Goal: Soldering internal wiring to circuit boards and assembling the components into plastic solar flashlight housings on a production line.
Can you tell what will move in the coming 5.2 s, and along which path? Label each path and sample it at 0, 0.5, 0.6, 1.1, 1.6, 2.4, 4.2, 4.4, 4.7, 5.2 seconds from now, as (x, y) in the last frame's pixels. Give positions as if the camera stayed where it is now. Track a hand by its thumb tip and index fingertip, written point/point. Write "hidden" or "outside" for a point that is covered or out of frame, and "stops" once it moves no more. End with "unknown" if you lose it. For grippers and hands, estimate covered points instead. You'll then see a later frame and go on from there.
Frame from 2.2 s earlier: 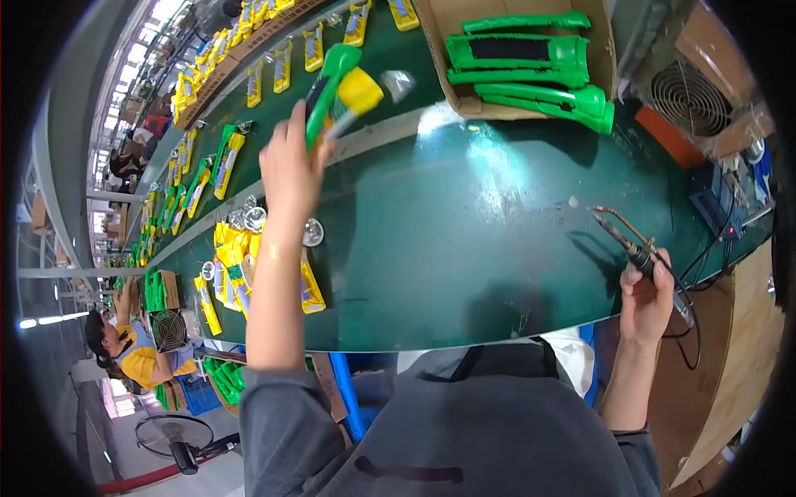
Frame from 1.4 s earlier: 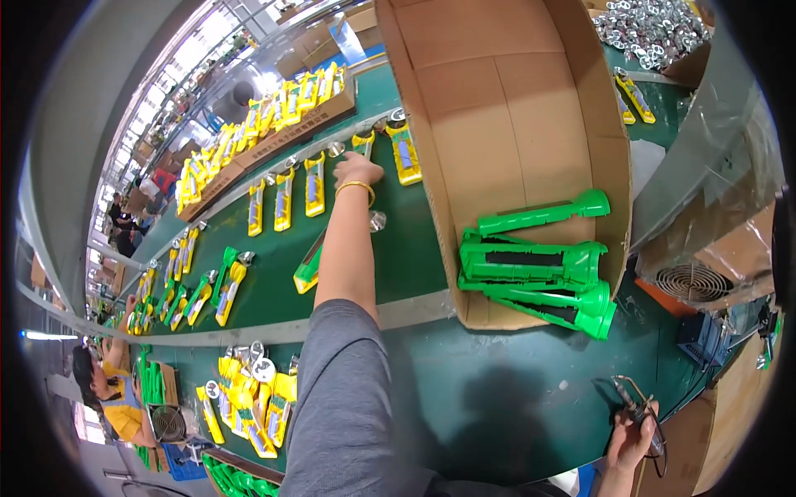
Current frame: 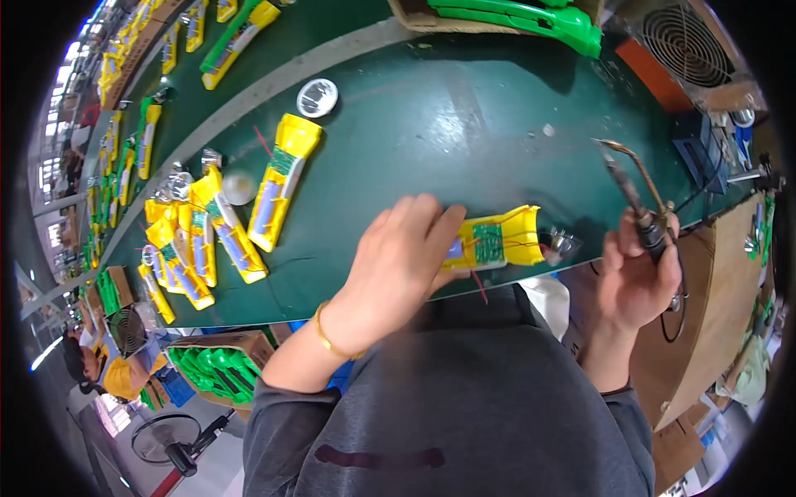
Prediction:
soldering iron with solder feed tube: (648, 230) (517, 196) (518, 191) (531, 184) (581, 217) (561, 286) (568, 289) (561, 287) (560, 286) (580, 285)
yellow flashlight body with reflector: (479, 244) (458, 231) (458, 231) (464, 222) (480, 221) (480, 221) (487, 222) stops
left hand: (444, 272)/(451, 209) (361, 251)/(360, 216) (384, 261)/(382, 207) (481, 258)/(487, 251) (483, 240)/(488, 230) (475, 239)/(478, 237) (480, 235)/(483, 234) stops
right hand: (670, 259)/(658, 230) (543, 201)/(532, 192) (546, 194)/(532, 185) (561, 185)/(548, 186) (613, 228)/(597, 213) (564, 300)/(575, 287) (571, 301)/(586, 290) (567, 301)/(582, 291) (565, 303)/(582, 291) (585, 302)/(597, 293)

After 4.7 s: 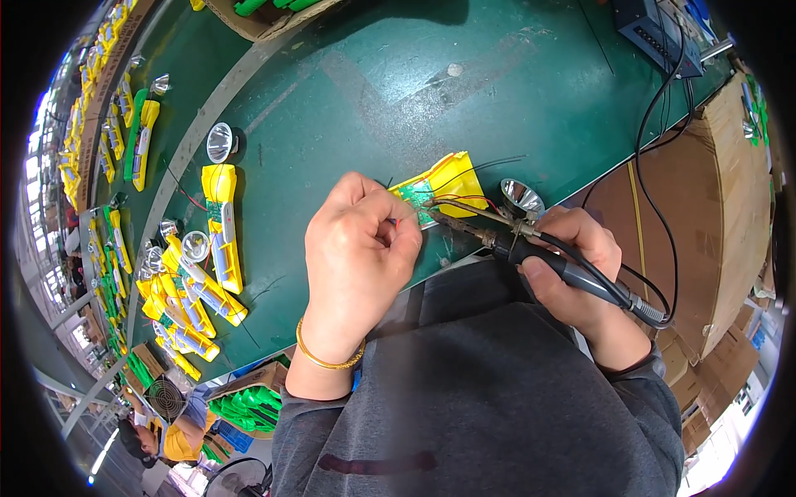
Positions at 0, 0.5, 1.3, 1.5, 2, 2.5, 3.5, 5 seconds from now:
soldering iron with solder feed tube: (510, 246) (538, 235) (518, 247) (517, 246) (449, 155) (435, 152) (576, 205) (611, 164)
yellow flashlight body with reflector: (403, 204) (404, 203) (407, 200) (406, 199) (413, 205) (407, 213) (411, 205) (420, 202)
left hand: (402, 219)/(401, 218) (401, 218)/(400, 220) (403, 218)/(402, 219) (402, 218)/(401, 220) (408, 219)/(404, 224) (351, 240)/(294, 188) (413, 227)/(412, 219) (426, 218)/(419, 222)
right hand: (522, 264)/(541, 242) (548, 254)/(564, 238) (527, 265)/(543, 243) (526, 262)/(544, 240) (482, 169)/(467, 145) (466, 162)/(448, 140) (592, 222)/(594, 195) (636, 156)/(614, 153)

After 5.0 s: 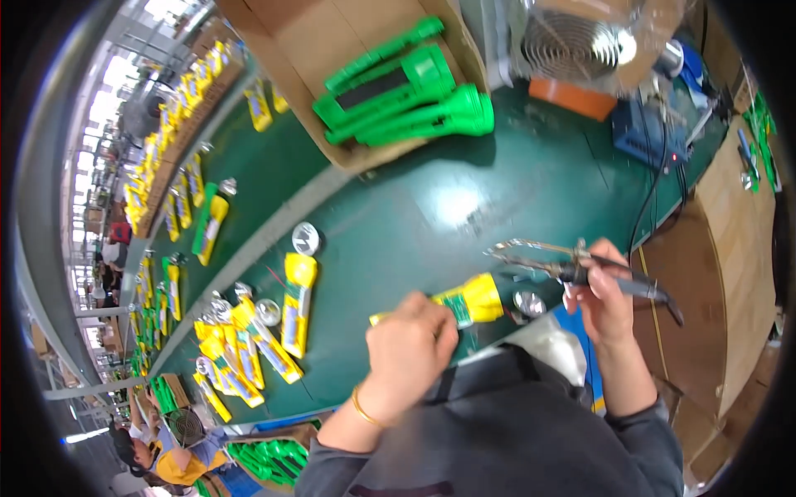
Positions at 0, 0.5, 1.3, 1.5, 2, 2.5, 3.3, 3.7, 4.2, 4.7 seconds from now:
soldering iron with solder feed tube: (580, 275) (599, 277) (611, 266) (599, 253) (509, 239) (487, 279) (473, 285) (484, 282) (526, 259) (538, 255)
yellow flashlight body with reflector: (445, 309) (437, 319) (420, 315) (441, 326) stops
green flashlight shell with solar panel: (383, 89) (386, 85) (463, 276) stops
left hand: (449, 321)/(444, 323) (347, 93)/(350, 77) (503, 281)/(506, 271) (476, 288)/(476, 279) (412, 310)/(411, 301) (400, 307)/(399, 309) (403, 300)/(401, 304) (402, 299)/(399, 305) (403, 298)/(400, 304) (370, 290)/(367, 283)
right hand: (595, 267)/(586, 265) (617, 272)/(605, 268) (636, 266)/(617, 261) (621, 253)/(605, 251) (523, 232)/(515, 237) (497, 287)/(502, 269) (481, 293)/(490, 276) (494, 286)/(499, 272) (538, 261)/(540, 251) (549, 255)/(551, 245)

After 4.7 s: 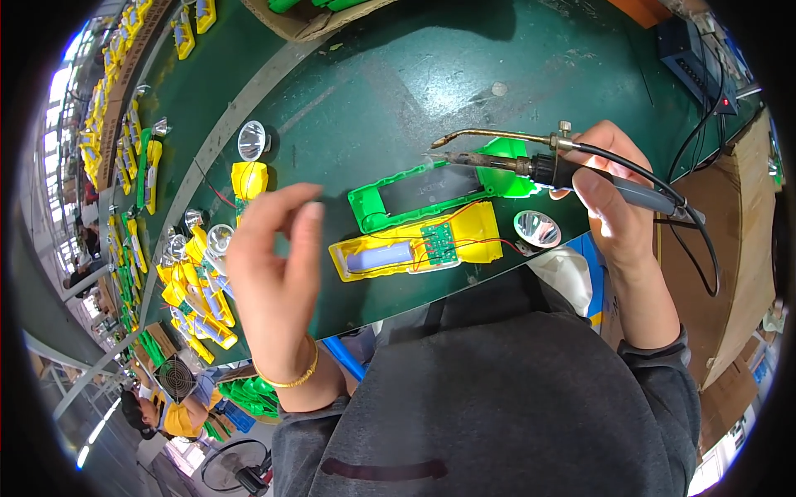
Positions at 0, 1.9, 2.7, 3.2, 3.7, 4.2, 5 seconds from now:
soldering iron with solder feed tube: (551, 171) (595, 148) (598, 143) (650, 112) (663, 141) (642, 132) (627, 130)
yellow flashlight body with reflector: (418, 247) (418, 247) (418, 247) (418, 247) (418, 247) (418, 247) (207, 57)
green flashlight shell with solar panel: (438, 188) (438, 188) (438, 188) (438, 188) (455, 160) (485, 194) (196, 51)
right hand: (568, 175)/(569, 162) (606, 163)/(614, 143) (605, 149)/(611, 134) (676, 111)/(660, 110) (683, 146)/(665, 137) (661, 132)/(650, 132) (649, 134)/(633, 123)

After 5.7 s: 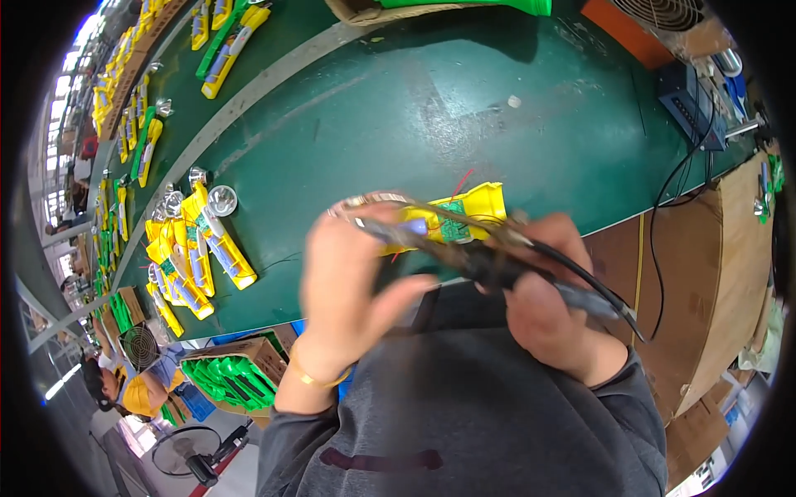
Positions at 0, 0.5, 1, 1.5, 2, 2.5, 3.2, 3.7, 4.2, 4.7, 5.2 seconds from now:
soldering iron with solder feed tube: (491, 266) (476, 196) (554, 247) (542, 276) (566, 267) (489, 175) (580, 198) (585, 244) (572, 254) (598, 245) (667, 214)
yellow flashlight body with reflector: (435, 222) (439, 225) (446, 218) (452, 215) (454, 215) (457, 222) (468, 218) (474, 216) (473, 216) (476, 212) (452, 235)
left hand: (403, 262)/(400, 204) (430, 242)/(439, 223) (439, 240)/(443, 232) (441, 237)/(440, 235) (443, 232)/(440, 230) (450, 242)/(447, 229) (451, 239)/(461, 232) (466, 235)/(467, 229) (463, 233)/(463, 228) (468, 229)/(466, 223) (483, 55)/(484, 25)
right hand: (514, 287)/(510, 245) (499, 205)/(490, 183) (573, 268)/(570, 237) (546, 293)/(563, 278) (572, 280)/(584, 265) (511, 187)/(497, 169) (608, 212)/(590, 185) (593, 258)/(606, 241) (584, 271)/(591, 246) (608, 249)/(616, 232) (681, 217)/(671, 209)

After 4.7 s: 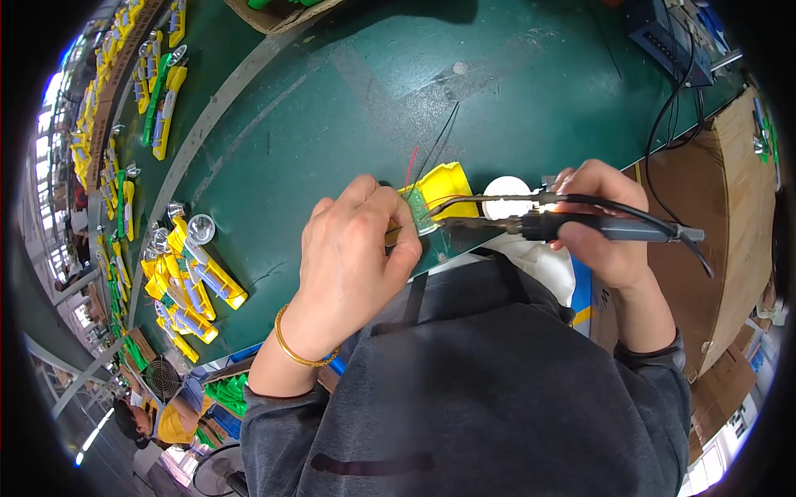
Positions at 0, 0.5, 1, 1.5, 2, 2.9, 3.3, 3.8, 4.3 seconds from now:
soldering iron with solder feed tube: (541, 226) (633, 174) (620, 154) (610, 156) (595, 133) (434, 166) (422, 193) stops
yellow flashlight body with reflector: (404, 211) (398, 236) stops
green flashlight shell with solar panel: hidden outside outside (371, 127) (381, 169) stops
left hand: (396, 231)/(391, 227) (337, 62)/(325, 31) outside (354, 167)/(360, 151) (475, 150)/(474, 136) (334, 217)/(334, 215) (339, 212)/(337, 210) (339, 210)/(335, 214) (340, 211)/(337, 216)
right hand: (554, 229)/(562, 208) (651, 175)/(638, 166) (650, 153)/(631, 148) (645, 157)/(622, 149) (634, 137)/(608, 131) (452, 182)/(466, 154) (436, 202)/(451, 177) (433, 204)/(443, 185) (439, 205)/(448, 183)

